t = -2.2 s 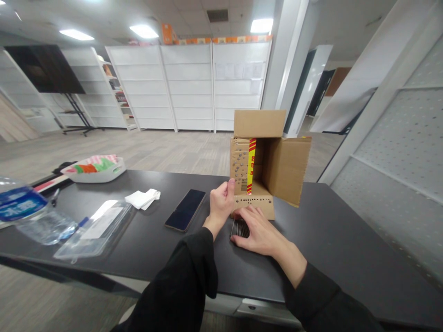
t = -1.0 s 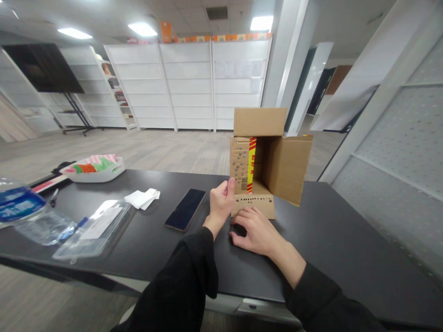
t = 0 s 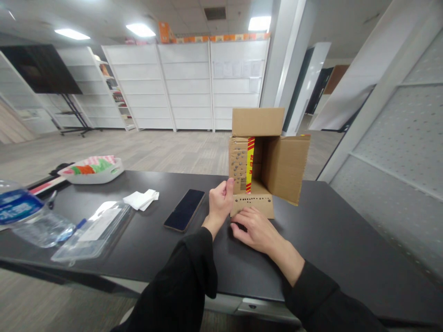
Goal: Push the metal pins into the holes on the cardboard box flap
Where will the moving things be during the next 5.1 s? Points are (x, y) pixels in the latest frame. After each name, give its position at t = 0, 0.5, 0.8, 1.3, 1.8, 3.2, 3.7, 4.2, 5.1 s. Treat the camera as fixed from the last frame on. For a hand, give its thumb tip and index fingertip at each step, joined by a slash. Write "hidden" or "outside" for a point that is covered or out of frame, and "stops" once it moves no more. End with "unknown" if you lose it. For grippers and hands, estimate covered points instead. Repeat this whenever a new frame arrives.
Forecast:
metal pin: (232, 222) (235, 212) (242, 200) (242, 198) (242, 198) (241, 201) stops
left hand: (232, 180)/(227, 197) (232, 180)/(228, 197) (232, 181)/(230, 195) (232, 181)/(230, 196) (231, 180)/(230, 195) (225, 179)/(228, 191) (219, 183)/(221, 190) (196, 206)/(187, 200) (195, 207)/(183, 202)
right hand: (234, 225)/(233, 228) (239, 213)/(235, 217) (250, 202)/(243, 199) (248, 199)/(242, 198) (247, 200)/(242, 199) (243, 203)/(242, 204) (246, 204)/(244, 205) (248, 205)/(245, 207) (249, 205)/(247, 208)

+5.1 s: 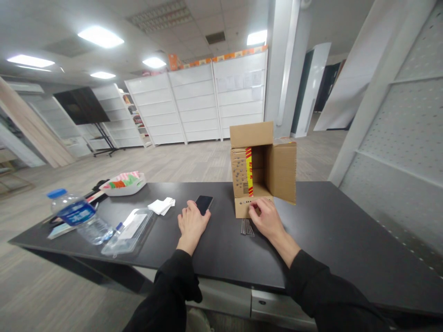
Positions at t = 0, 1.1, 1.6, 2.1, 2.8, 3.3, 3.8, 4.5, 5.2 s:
metal pin: hidden hidden hidden hidden hidden (240, 225) (241, 208) (248, 200) (247, 202)
left hand: (205, 211)/(196, 207) (205, 211)/(195, 207) (205, 211)/(194, 207) (218, 210)/(216, 219) (223, 207)/(222, 211) (223, 205)/(222, 210) stops
right hand: (252, 207)/(250, 209) (252, 208)/(251, 210) (248, 223)/(246, 221) (243, 235)/(242, 227) (242, 234)/(241, 228) (242, 229)/(242, 227) (246, 211)/(242, 211) (251, 201)/(248, 200) (249, 203)/(247, 203)

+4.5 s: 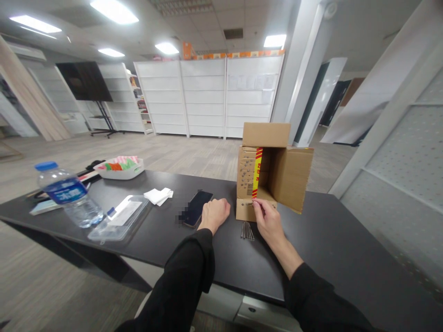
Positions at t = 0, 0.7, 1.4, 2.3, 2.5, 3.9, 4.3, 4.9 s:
right hand: (255, 204)/(251, 202) (252, 205)/(249, 205) (251, 206)/(249, 207) (248, 222)/(246, 222) (247, 224)/(244, 226) (240, 237)/(237, 227) (244, 237)/(236, 227) (239, 230)/(237, 228)

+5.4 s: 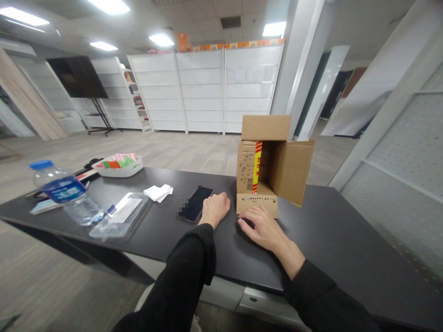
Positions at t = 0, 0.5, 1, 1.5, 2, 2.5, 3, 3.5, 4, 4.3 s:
metal pin: (239, 219) (241, 213) (242, 211) (245, 207) (253, 197) (253, 197) stops
right hand: (239, 221)/(239, 222) (243, 214)/(242, 218) (244, 213)/(243, 217) (247, 209)/(243, 210) (258, 201)/(252, 195) (256, 201)/(252, 196) (253, 198)/(248, 195) (253, 199)/(249, 198) stops

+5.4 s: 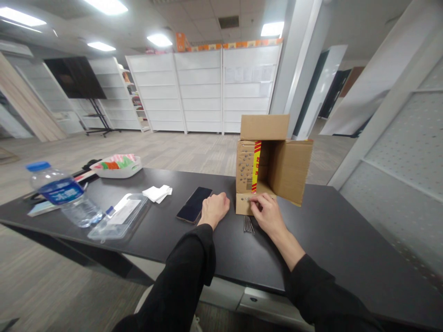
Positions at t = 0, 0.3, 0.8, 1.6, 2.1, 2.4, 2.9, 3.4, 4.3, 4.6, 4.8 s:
metal pin: hidden hidden hidden hidden hidden (242, 228) (242, 219) (245, 210) stops
right hand: (253, 202)/(249, 202) (252, 208)/(249, 207) (246, 228)/(244, 217) (246, 233)/(243, 218) (245, 230)/(243, 219) (243, 228)/(243, 220) (244, 220)/(243, 222) (247, 210)/(245, 214) stops

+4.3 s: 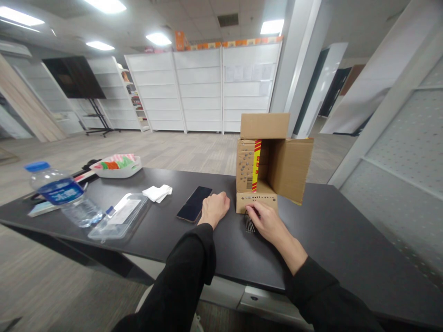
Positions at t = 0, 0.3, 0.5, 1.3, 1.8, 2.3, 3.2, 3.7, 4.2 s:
metal pin: (246, 208) (247, 207) (247, 206) (245, 205) (246, 204) (250, 201) (257, 194) (255, 196) (253, 195)
right hand: (248, 208)/(245, 212) (249, 207)/(246, 211) (249, 206)/(246, 211) (246, 207)/(244, 206) (247, 209)/(244, 206) (250, 204)/(248, 200) (258, 197)/(258, 194) (257, 197)/(255, 196) (255, 198)/(251, 196)

